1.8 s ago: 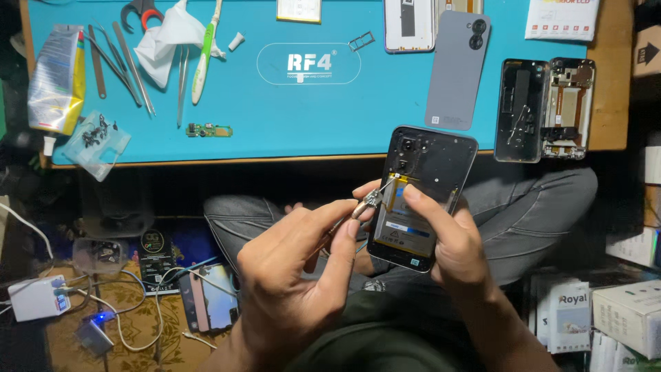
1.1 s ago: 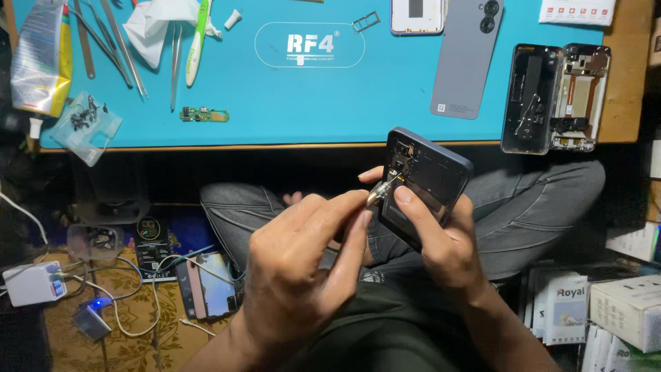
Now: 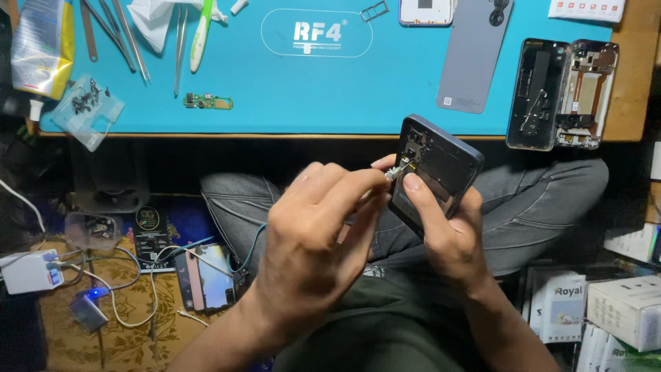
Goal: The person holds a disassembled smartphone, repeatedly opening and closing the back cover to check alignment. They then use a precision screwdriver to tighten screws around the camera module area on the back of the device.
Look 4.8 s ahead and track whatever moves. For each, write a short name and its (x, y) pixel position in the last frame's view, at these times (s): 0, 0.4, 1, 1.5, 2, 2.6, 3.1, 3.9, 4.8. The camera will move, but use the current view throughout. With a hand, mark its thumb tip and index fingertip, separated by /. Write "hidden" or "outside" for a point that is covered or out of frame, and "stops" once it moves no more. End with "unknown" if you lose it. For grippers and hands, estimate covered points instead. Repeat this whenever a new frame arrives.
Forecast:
black smartphone without back cover: (435, 176) (440, 174) (471, 168) (457, 174) (462, 174) (461, 175) (481, 180) (433, 181) (421, 176)
gold precision screwdriver: (384, 181) (376, 189) (383, 191) (378, 190) (371, 201) (363, 221) (376, 216) (423, 215) (417, 205)
left hand: (382, 190)/(386, 181) (395, 192)/(386, 158) (390, 195)/(391, 181) (383, 196)/(380, 177) (384, 199)/(382, 187) (377, 218)/(377, 207) (376, 219)/(379, 205) (412, 226)/(420, 208) (415, 213)/(411, 210)
right hand: (407, 177)/(385, 165) (412, 175)/(388, 163) (426, 177)/(421, 131) (406, 188)/(415, 134) (416, 184)/(421, 135) (423, 183)/(426, 133) (419, 183)/(433, 138) (409, 182)/(378, 178) (403, 178)/(384, 179)

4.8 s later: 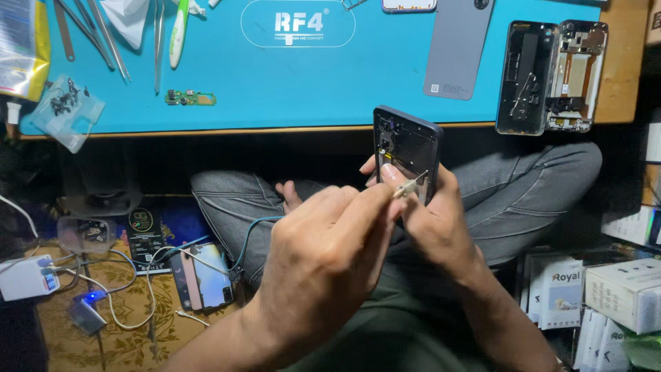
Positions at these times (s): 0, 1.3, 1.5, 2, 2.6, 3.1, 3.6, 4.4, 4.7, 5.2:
black smartphone without back cover: (406, 165) (403, 156) (406, 152) (425, 161) (394, 183) (396, 173) (402, 166) (396, 228) (403, 231) (384, 238)
gold precision screwdriver: (397, 194) (390, 186) (395, 182) (347, 133) (289, 66) stops
left hand: (395, 203)/(391, 200) (391, 199)/(391, 182) (386, 189)/(396, 181) (346, 141)/(356, 148) (322, 118)/(311, 91) (350, 207)/(359, 175) (367, 272)/(364, 231) (388, 182)/(375, 120) (352, 158)/(357, 168) (384, 162)/(382, 137)
right hand: (387, 168)/(368, 171) (386, 174)/(377, 163) (387, 165)/(375, 163) (415, 150)/(380, 151) (427, 143)/(342, 148) (435, 137)/(352, 132) (444, 130)/(349, 121) (437, 195)/(374, 192) (437, 192)/(344, 206) (415, 204)/(351, 226)

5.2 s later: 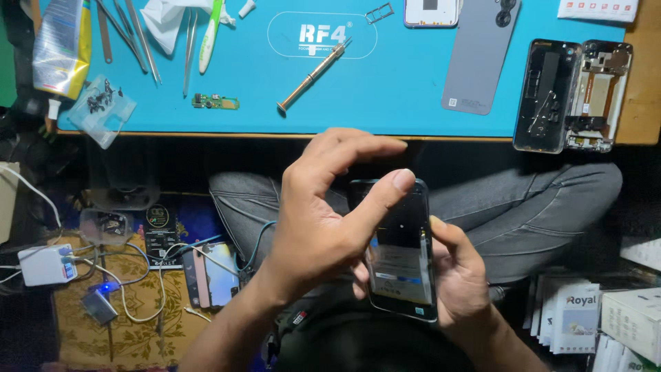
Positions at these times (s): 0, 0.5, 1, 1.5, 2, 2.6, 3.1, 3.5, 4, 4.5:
black smartphone without back cover: (398, 250) (391, 227) (389, 224) (414, 198) (418, 183) (415, 158) (408, 162) (409, 163) (404, 180) (445, 190)
left hand: (404, 176)/(403, 151) (354, 195)/(369, 174) (351, 196)/(362, 175) (368, 218)/(382, 205) (365, 208)/(377, 193) (375, 240)/(361, 175) (389, 230)/(403, 226) (360, 199)/(363, 161) (367, 195)/(374, 180) (383, 166)/(388, 148)
right hand: (431, 218)/(366, 235) (422, 225)/(408, 188) (411, 235)/(420, 187) (440, 205)/(447, 169) (446, 198)/(452, 157) (446, 172)/(449, 131) (443, 168)/(439, 131) (440, 172)/(439, 135) (442, 186)/(437, 151) (488, 152)/(414, 142)

